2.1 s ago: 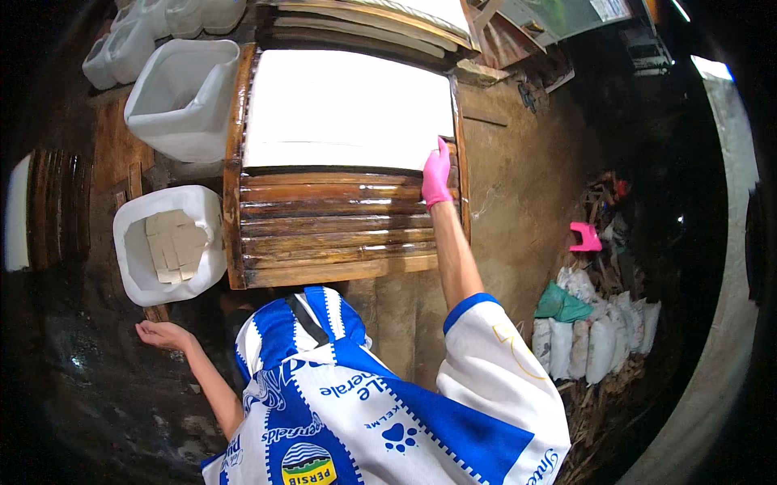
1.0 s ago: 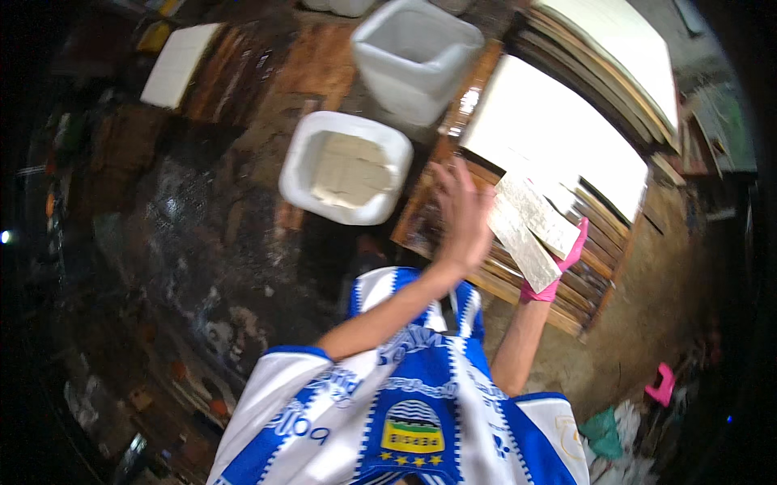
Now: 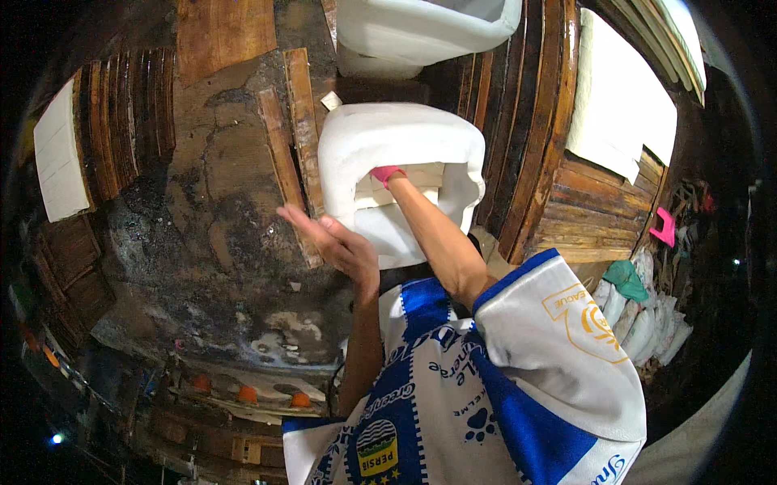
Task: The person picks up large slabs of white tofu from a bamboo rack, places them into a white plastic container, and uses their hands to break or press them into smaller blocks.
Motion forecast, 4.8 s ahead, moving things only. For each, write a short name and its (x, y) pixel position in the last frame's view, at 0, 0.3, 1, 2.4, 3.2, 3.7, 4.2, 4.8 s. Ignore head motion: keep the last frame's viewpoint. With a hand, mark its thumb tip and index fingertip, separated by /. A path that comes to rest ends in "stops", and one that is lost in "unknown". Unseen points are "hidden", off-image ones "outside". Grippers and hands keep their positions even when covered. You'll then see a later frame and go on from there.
white tofu slab: hidden hidden hidden (612, 147) (418, 171) (429, 176) (430, 179) hidden
left hand: (324, 220)/(287, 210) (327, 213)/(295, 203) (321, 212)/(291, 200) (588, 158)/(597, 118) (393, 171)/(406, 159) (315, 238)/(300, 215) (335, 202)/(319, 188) (363, 183)/(326, 172)
right hand: (353, 154)/(356, 142) (355, 158)/(358, 146) (362, 190)/(366, 194) (628, 120)/(608, 106) (388, 166)/(388, 171) (407, 138)/(407, 133) (422, 144)/(427, 139) (489, 182)/(464, 175)

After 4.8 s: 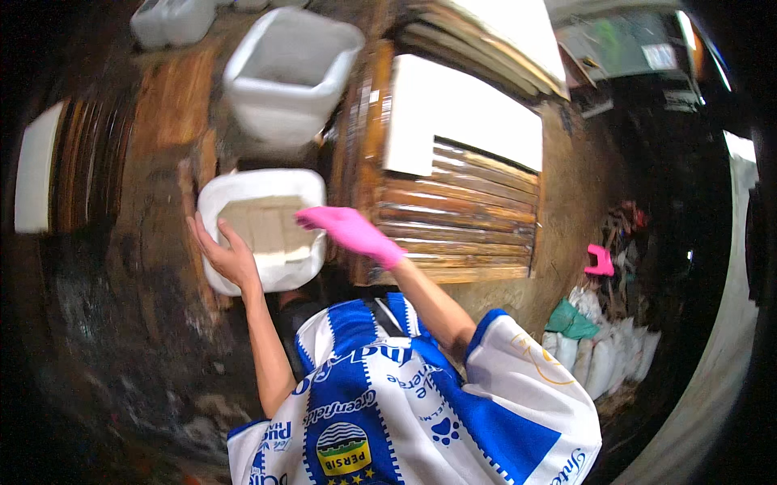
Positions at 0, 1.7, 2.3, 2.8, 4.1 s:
white tofu slab: hidden (484, 206) (303, 222) (315, 221) hidden
left hand: (218, 223)/(196, 215) (458, 218)/(424, 181) (273, 236)/(299, 247) (298, 222)/(302, 233) (265, 247)/(251, 235)
right hand: (312, 214)/(301, 219) (527, 202)/(496, 182) (290, 212)/(298, 213) (304, 209)/(311, 210) (491, 136)/(496, 134)

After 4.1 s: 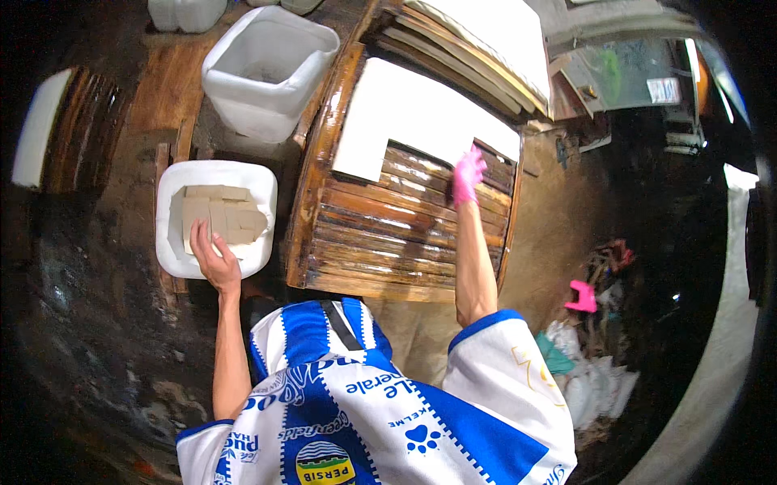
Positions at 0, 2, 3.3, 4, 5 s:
white tofu slab: (431, 136) (252, 223) hidden hidden hidden
white tofu slab: hidden hidden hidden (384, 118) (217, 216)
left hand: (219, 234)/(209, 221) (164, 235)/(162, 222) (153, 229)/(146, 220) (367, 112)/(344, 88) (217, 219)/(221, 225)
right hand: (471, 155)/(477, 155) (220, 185)/(215, 182) (230, 216)/(230, 221) (387, 132)/(398, 116) (223, 200)/(208, 209)

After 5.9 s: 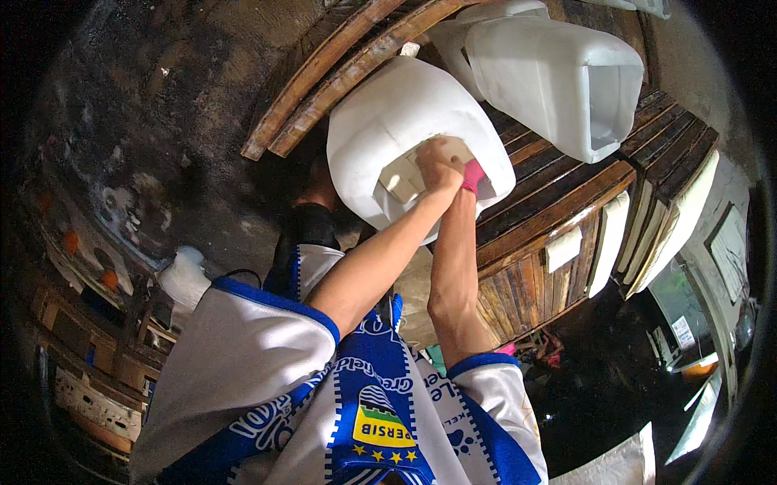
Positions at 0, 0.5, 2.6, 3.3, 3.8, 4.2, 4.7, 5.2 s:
white tofu slab: hidden hidden (553, 295) (421, 148) (370, 130) hidden hidden hidden
left hand: (460, 159)/(448, 142) (454, 155)/(453, 158) (508, 287)/(508, 251) (398, 147)/(412, 141) (375, 136)/(374, 104) (378, 134)/(379, 109) (362, 125)/(360, 101) (304, 149)/(296, 122)
right hand: (475, 166)/(461, 152) (463, 172)/(454, 165) (556, 313)/(563, 295) (422, 125)/(404, 117) (380, 101)/(379, 103) (385, 107)/(378, 118) (371, 127)/(357, 134) (593, 264)/(594, 264)

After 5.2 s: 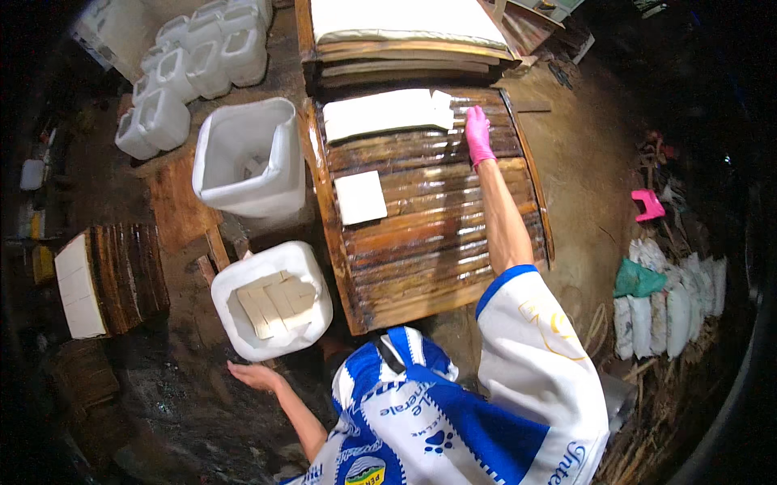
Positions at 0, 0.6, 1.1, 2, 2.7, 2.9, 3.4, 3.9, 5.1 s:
white tofu slab: (395, 112) (369, 115) (372, 125) (399, 148) (474, 215) (449, 242) (267, 311) (287, 308) (293, 307)
left hand: (231, 370)/(227, 363) (280, 419)/(277, 414) (251, 375)/(245, 368) (373, 144)/(359, 125) (458, 213)/(445, 183) (443, 229)/(423, 202) (275, 306)/(280, 301) (260, 316)/(274, 305) (226, 330)/(217, 325)
right hand: (455, 113)/(463, 107) (410, 84)/(388, 93) (408, 104)/(384, 101) (430, 142)/(404, 130) (485, 202)/(463, 191) (479, 221)/(449, 212) (266, 300)/(265, 304) (267, 302)/(275, 301) (280, 309)/(294, 298)

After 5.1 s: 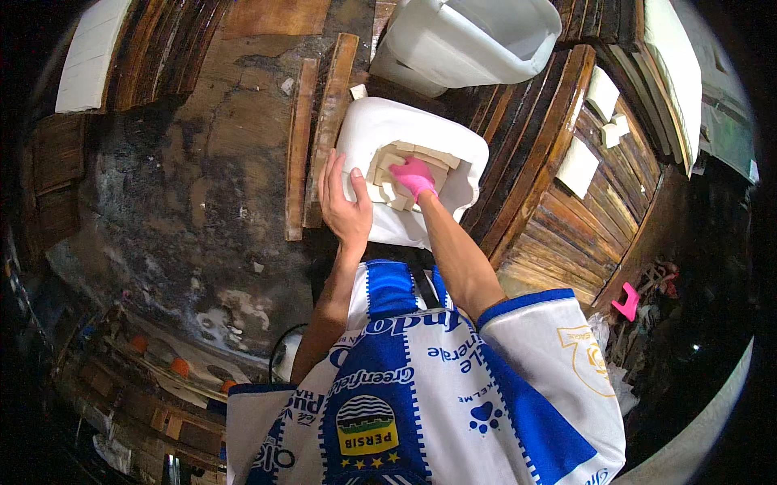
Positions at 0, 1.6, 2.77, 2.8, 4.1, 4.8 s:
left hand: (355, 172)/(342, 156) (356, 172)/(342, 156) (325, 177)/(322, 158) (325, 176)/(322, 158) (336, 176)/(331, 161) (337, 175)/(332, 160)
right hand: (387, 170)/(401, 167) (390, 195)/(397, 194) (354, 178)/(358, 162) (348, 179)/(353, 163) (388, 153)/(394, 151) (393, 150)/(391, 141)

